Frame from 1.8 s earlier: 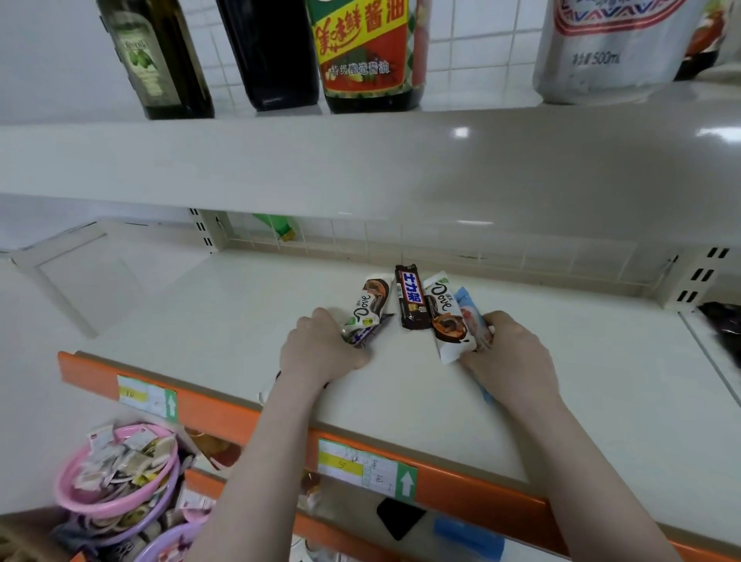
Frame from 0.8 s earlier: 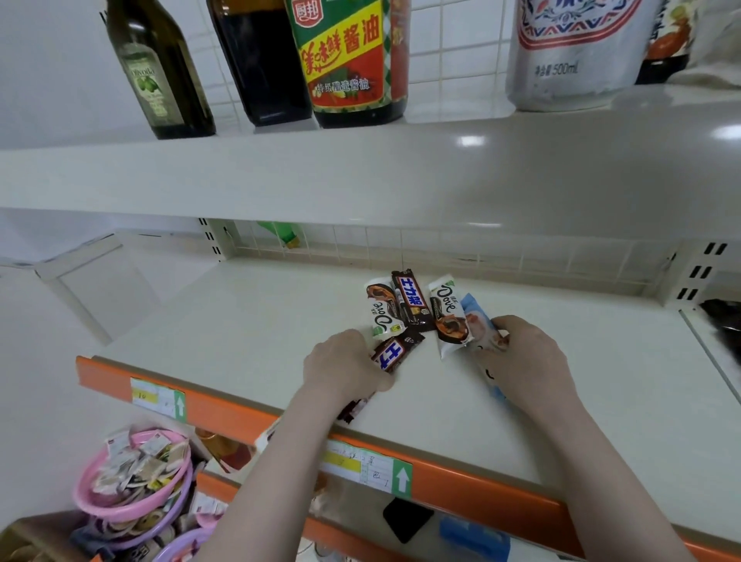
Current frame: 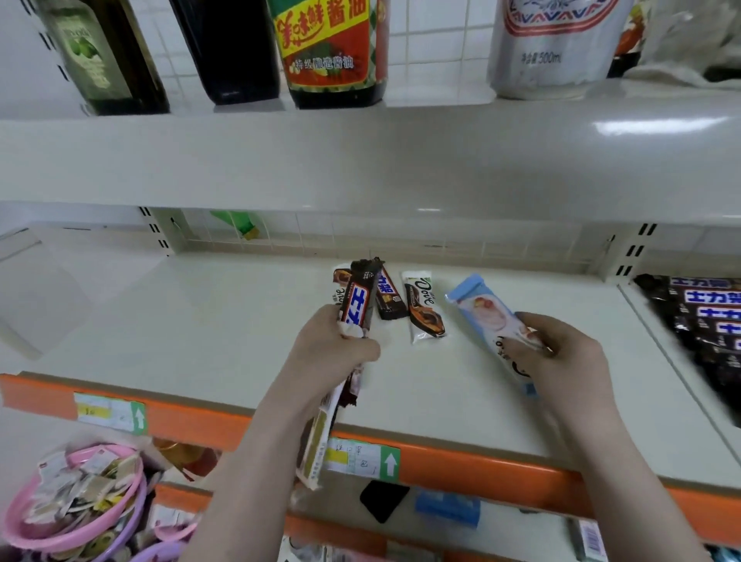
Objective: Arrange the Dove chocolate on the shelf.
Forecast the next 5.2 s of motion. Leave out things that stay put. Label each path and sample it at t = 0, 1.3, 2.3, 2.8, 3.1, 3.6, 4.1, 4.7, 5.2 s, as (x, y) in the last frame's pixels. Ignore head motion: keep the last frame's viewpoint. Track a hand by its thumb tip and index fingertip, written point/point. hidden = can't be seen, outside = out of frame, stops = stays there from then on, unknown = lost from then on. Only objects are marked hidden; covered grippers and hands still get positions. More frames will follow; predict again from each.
light blue Dove chocolate bar: (500, 328) outside outside outside outside outside stops
brown Snickers bar: (355, 324) outside outside outside outside outside outside outside outside
white and brown Dove chocolate bar: (323, 423) outside outside outside outside outside outside outside outside
left hand: (376, 348)/(362, 331) outside outside outside outside outside outside outside outside
right hand: (507, 345)/(504, 319) outside outside outside outside outside outside outside outside

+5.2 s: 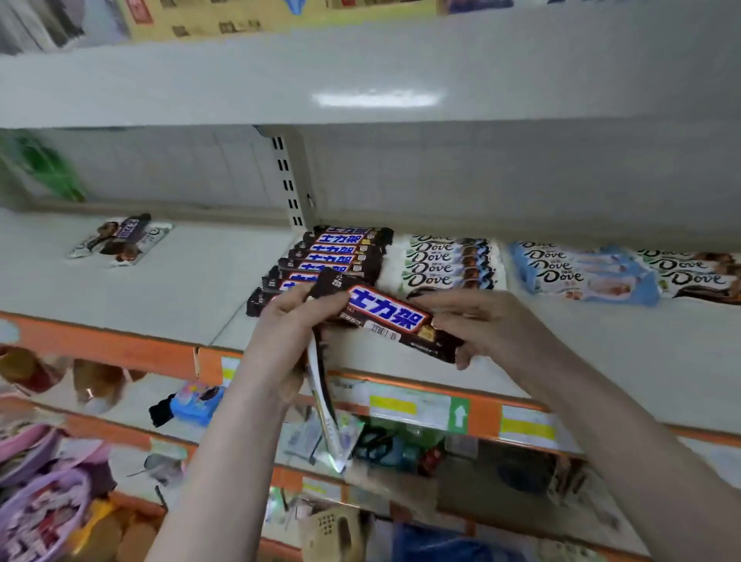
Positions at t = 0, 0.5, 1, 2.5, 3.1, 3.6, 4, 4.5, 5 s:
brown Snickers bar: (386, 315) (287, 326) (297, 319) stops
white and brown Dove chocolate bar: (323, 400) (181, 376) (193, 363) (671, 343) outside (729, 309) stops
left hand: (351, 301)/(346, 298) (233, 314)/(227, 314) (244, 303)/(240, 301) (652, 361)/(659, 314) (723, 308)/(727, 299) (703, 299)/(688, 287) (704, 317)/(692, 284) (690, 308)/(658, 284) (484, 366)/(444, 327)
right hand: (432, 318)/(410, 302) (314, 323)/(310, 306) (325, 320)/(324, 298) (726, 381)/(717, 322) outside outside outside outside (584, 368)/(600, 336)

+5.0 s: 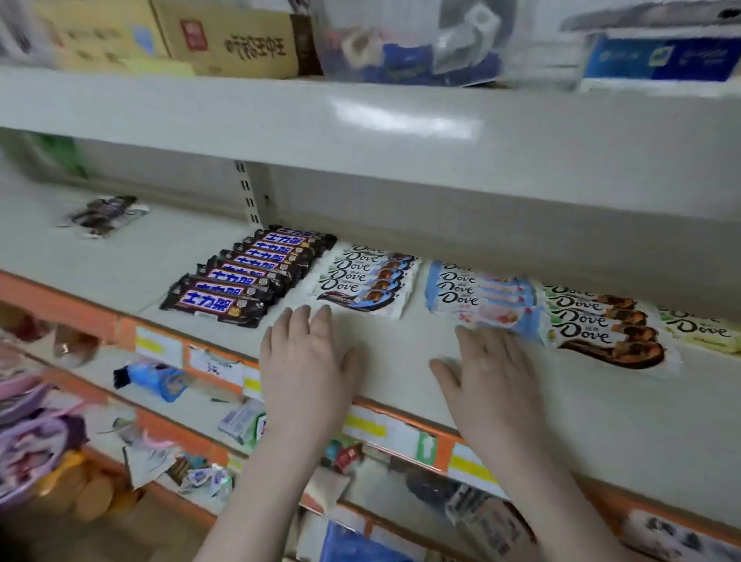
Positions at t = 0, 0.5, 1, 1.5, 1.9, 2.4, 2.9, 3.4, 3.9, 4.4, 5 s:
white and brown Dove chocolate bar: (118, 220) (118, 220) (118, 220) (118, 224) (125, 228) (118, 233) (85, 248) (160, 325) (329, 396) (524, 391) (586, 362)
brown Snickers bar: (104, 211) (104, 211) (104, 211) (101, 210) (79, 221) (45, 216) outside (36, 276) (200, 351) (407, 340) (527, 338)
white and brown Dove chocolate bar: (81, 214) (81, 214) (81, 214) (91, 204) (79, 205) (62, 207) outside (38, 281) (200, 338) (399, 323) (502, 338)
left hand: (349, 367)/(322, 327) (23, 309)/outside (33, 225)/(12, 221) (111, 206)/(82, 210) (88, 224)/(87, 218) (55, 225)/(48, 214) (15, 223)/(8, 207) (65, 285)/(51, 278) (233, 365)/(228, 357) (446, 359)/(436, 345) (559, 358)/(550, 347)
right hand: (436, 381)/(461, 354) (107, 312)/(148, 287) (96, 229)/(127, 222) (87, 218)/(121, 230) (102, 235)/(123, 226) (94, 234)/(96, 235) (40, 245)/(35, 241) (106, 336)/(76, 333) (297, 423)/(289, 410) (517, 427)/(540, 375) (638, 403)/(643, 361)

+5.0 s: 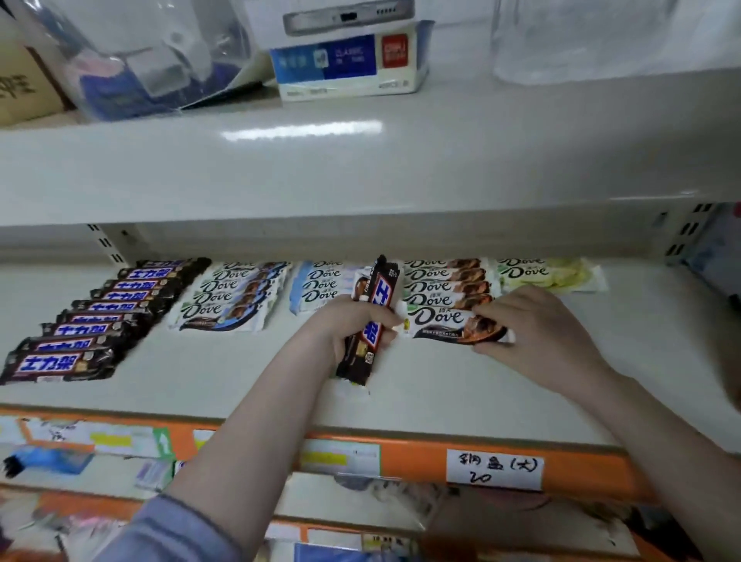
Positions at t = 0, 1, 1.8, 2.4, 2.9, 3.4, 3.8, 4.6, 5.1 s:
brown Snickers bar: (369, 320) (364, 325) (227, 319) (73, 349) (95, 377) (103, 374) (106, 374) (61, 379) (61, 379)
white and brown Dove chocolate bar: (354, 324) (343, 328) (144, 364) outside outside outside outside outside (193, 401)
left hand: (403, 330)/(394, 322) (387, 331)/(384, 318) (223, 311)/(221, 308) outside outside (13, 369)/(9, 357) (13, 367)/outside outside/(22, 295) (306, 324)/(293, 346)
right hand: (478, 352)/(479, 314) (475, 327)/(474, 298) (222, 388)/(231, 345) (82, 356)/(60, 368) (97, 380)/(84, 388) (93, 371)/(82, 378) (100, 370)/(98, 374) (143, 370)/(139, 366) (373, 346)/(362, 350)

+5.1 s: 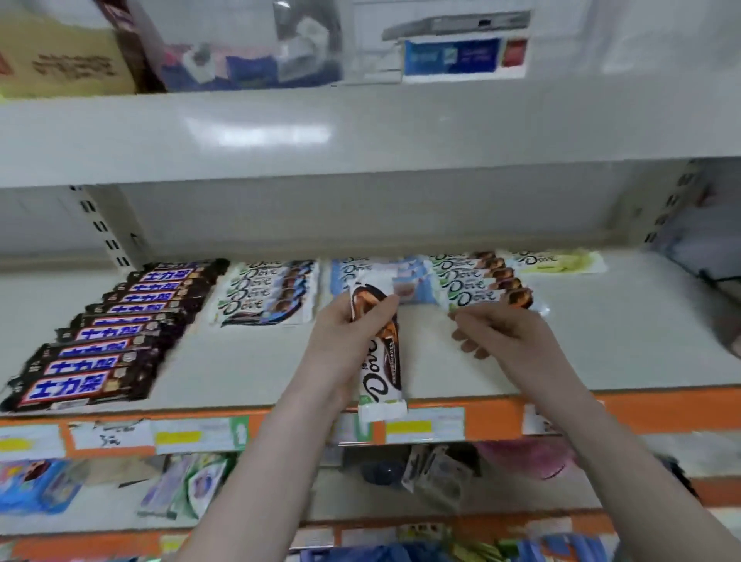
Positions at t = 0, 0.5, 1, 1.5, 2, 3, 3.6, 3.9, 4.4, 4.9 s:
white and brown Dove chocolate bar: (377, 348) (474, 350) (479, 331) (495, 331) (503, 320) (502, 313) stops
left hand: (399, 298)/(395, 317) (524, 317)/(515, 326) (475, 350)/(475, 337) (461, 342)/(458, 319) (470, 323)/(462, 300) (471, 324)/(461, 297) (472, 311)/(444, 276) (387, 311)/(369, 278) (376, 307)/(360, 278) (293, 314)/(278, 288)
right hand: (459, 316)/(449, 321) (507, 291)/(511, 286) (538, 305)/(541, 308) (555, 333)/(565, 333) (556, 317)/(554, 313) (537, 317)/(532, 288) (508, 298)/(500, 265) (433, 300)/(428, 281) (405, 297)/(415, 307) (365, 312)/(374, 303)

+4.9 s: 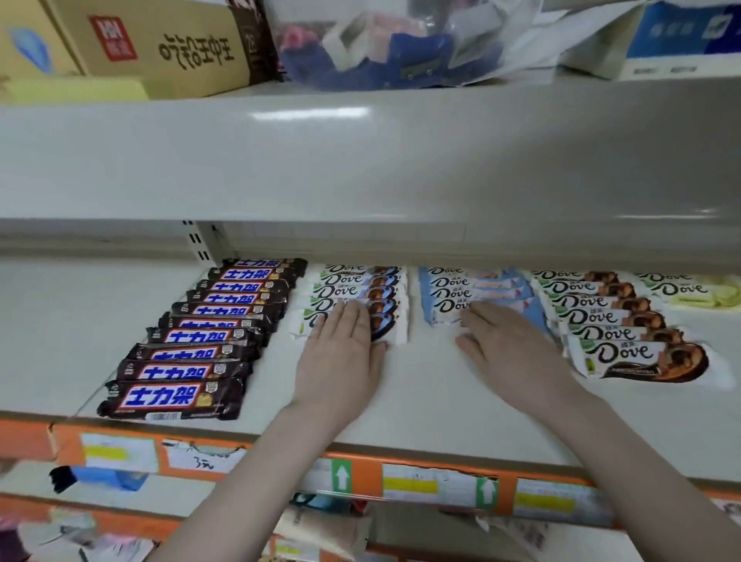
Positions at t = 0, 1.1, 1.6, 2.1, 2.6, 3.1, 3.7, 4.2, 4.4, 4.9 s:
left hand: (386, 337)/(364, 302) (348, 339)/(340, 292) (322, 349)/(309, 298) (164, 361)/(163, 313) (157, 369)/(178, 309) (145, 371)/(183, 313) (150, 361)/(189, 304) (183, 336)/(202, 291) (189, 324)/(204, 283) (166, 318)/(180, 280)
right hand: (464, 340)/(470, 327) (370, 336)/(388, 292) (362, 341)/(377, 303) (210, 362)/(250, 313) (147, 393)/(214, 323) (134, 388)/(215, 322) (153, 354)/(224, 303) (185, 334)/(237, 295) (206, 318)/(247, 286) (200, 329)/(241, 291)

